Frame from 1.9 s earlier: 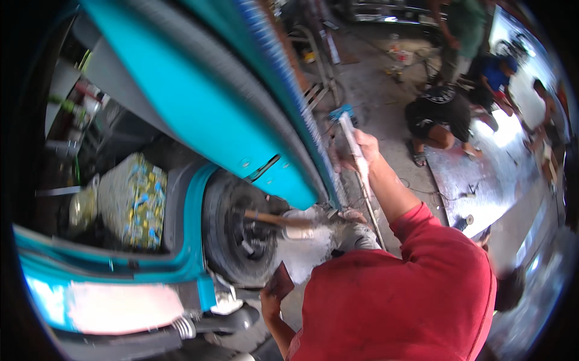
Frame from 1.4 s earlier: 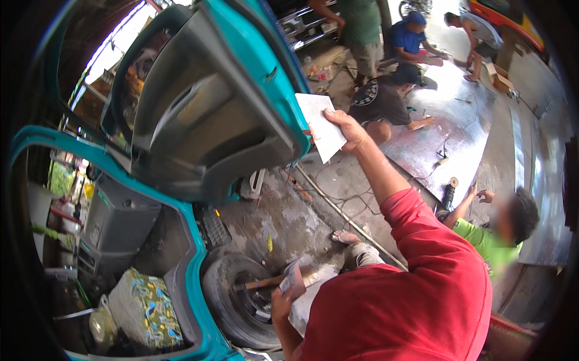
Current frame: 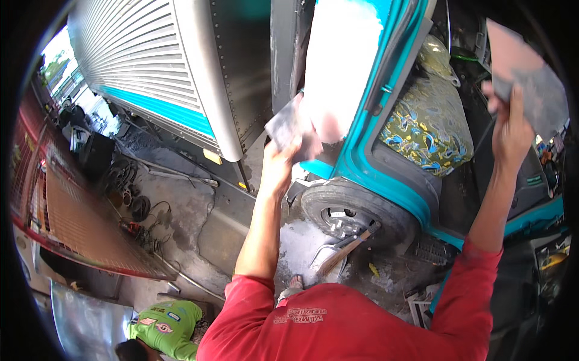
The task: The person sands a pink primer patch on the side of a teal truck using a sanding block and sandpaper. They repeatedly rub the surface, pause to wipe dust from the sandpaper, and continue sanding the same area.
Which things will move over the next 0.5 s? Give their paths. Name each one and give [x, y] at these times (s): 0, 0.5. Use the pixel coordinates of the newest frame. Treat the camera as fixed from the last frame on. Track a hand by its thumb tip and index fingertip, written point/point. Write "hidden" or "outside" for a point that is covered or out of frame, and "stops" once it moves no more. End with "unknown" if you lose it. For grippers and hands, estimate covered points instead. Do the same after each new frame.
small metal putty spreader: [293, 129] [315, 31]
left hand: [298, 138]/[300, 128] [321, 48]/[318, 36]
right hand: [514, 94]/[501, 77] outside

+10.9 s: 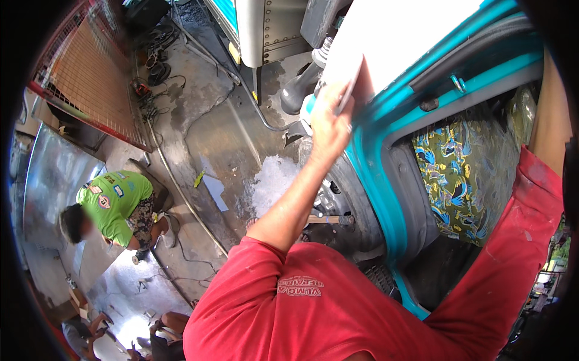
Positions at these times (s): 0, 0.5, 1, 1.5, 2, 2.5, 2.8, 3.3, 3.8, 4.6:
small metal putty spreader: [350, 86] [335, 170] [300, 267] [234, 252] [226, 243] [221, 243] [213, 210] [196, 150] [269, 278] [305, 263]
large metal plate with pink filler: hidden hidden hidden hidden hidden hidden hidden [258, 265] [302, 291] [359, 267]
teal truck door: hidden outside outside outside outside outside outside [442, 248] stops
left hand: [348, 103]/[347, 83] [327, 175]/[331, 179] [297, 262]/[305, 262] [233, 248]/[240, 249] [224, 241]/[237, 240] [232, 235]/[242, 247] [230, 170]/[236, 211] [170, 143]/[211, 142] [243, 290]/[271, 290] [302, 275]/[315, 261]

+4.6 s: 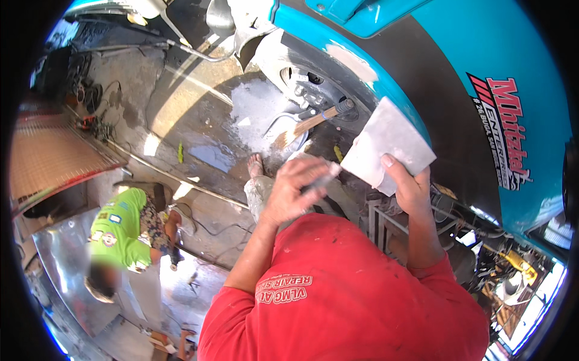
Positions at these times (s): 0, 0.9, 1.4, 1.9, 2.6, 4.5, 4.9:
small metal putty spreader: [317, 174] [344, 75] [346, 73] [336, 64] [341, 69] [334, 77] [321, 56]
large metal plate with pink filler: [388, 148] [387, 175] [383, 180] [387, 181] [381, 177] [379, 172] [376, 173]
left hand: [320, 191]/[328, 166] [365, 96]/[368, 77] [366, 93]/[367, 73] [356, 79]/[352, 58] [364, 89]/[366, 68] [350, 104]/[357, 81] [332, 72]/[330, 52]
right hand: [387, 161]/[381, 143] [389, 178]/[387, 177] [387, 183]/[382, 179] [390, 185]/[386, 181] [383, 180]/[380, 176] [382, 174]/[380, 171] [380, 175]/[376, 172]

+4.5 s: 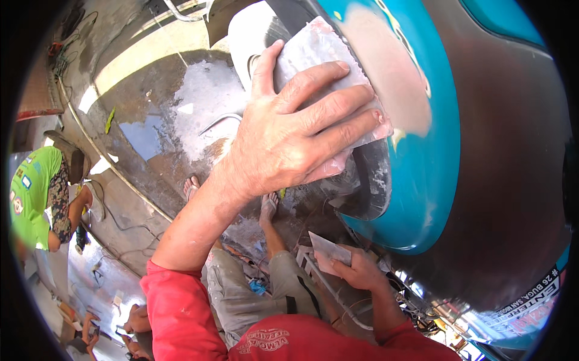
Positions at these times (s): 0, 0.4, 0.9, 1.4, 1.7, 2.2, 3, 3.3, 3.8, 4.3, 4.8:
small metal putty spreader: [330, 90] [329, 30] [295, 30] [316, 48] [333, 28] [349, 38] [300, 89] [291, 241] [247, 234] [189, 287] [242, 346]
large metal plate with pink filler: [329, 255] [325, 254] [313, 255] [312, 258] [310, 260] [307, 257] [316, 242] [336, 220] [323, 240] [291, 247] [266, 221]
left hand: [338, 158]/[377, 119] [335, 75]/[355, 30] [320, 80]/[342, 30] [344, 109]/[365, 57] [349, 86]/[373, 38] [351, 76]/[371, 23] [300, 157]/[322, 92] [287, 285]/[307, 251] [244, 266]/[249, 236] [195, 307]/[184, 267] [246, 353]/[234, 340]
right hand: [334, 261]/[331, 251] [330, 262]/[326, 252] [317, 265]/[314, 253] [315, 267]/[311, 252] [315, 267]/[314, 249] [311, 264]/[312, 248] [313, 255]/[312, 243] [329, 238]/[326, 217] [325, 247]/[322, 232] [308, 255]/[290, 220] [265, 225]/[266, 210]

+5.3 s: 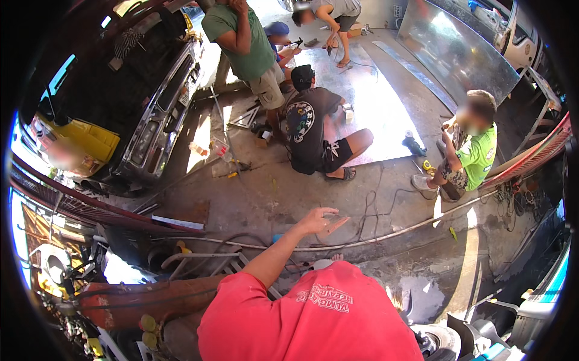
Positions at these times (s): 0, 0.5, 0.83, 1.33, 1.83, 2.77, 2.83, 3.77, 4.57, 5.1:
small metal putty spreader: [334, 225] [280, 129] [303, 91] [383, 159] [338, 259] hidden hidden [365, 232] [378, 221] [384, 213]
large metal plate with pink filler: [390, 277] [354, 174] [321, 111] [385, 163] [334, 260] hidden hidden [361, 234] [378, 225] [381, 217]
left hand: [324, 223]/[333, 209] [276, 134]/[275, 123] [301, 96]/[298, 88] [268, 22]/[245, 9] [312, 38]/[333, 45] [326, 85]/[326, 85] [328, 89]/[332, 91] [371, 97]/[389, 102] [341, 58]/[331, 43] [323, 45]/[310, 33]
right hand: [397, 317]/[398, 319] [359, 172]/[354, 169] [325, 106]/[319, 107] [386, 169]/[388, 171] [336, 259]/[336, 263] unknown

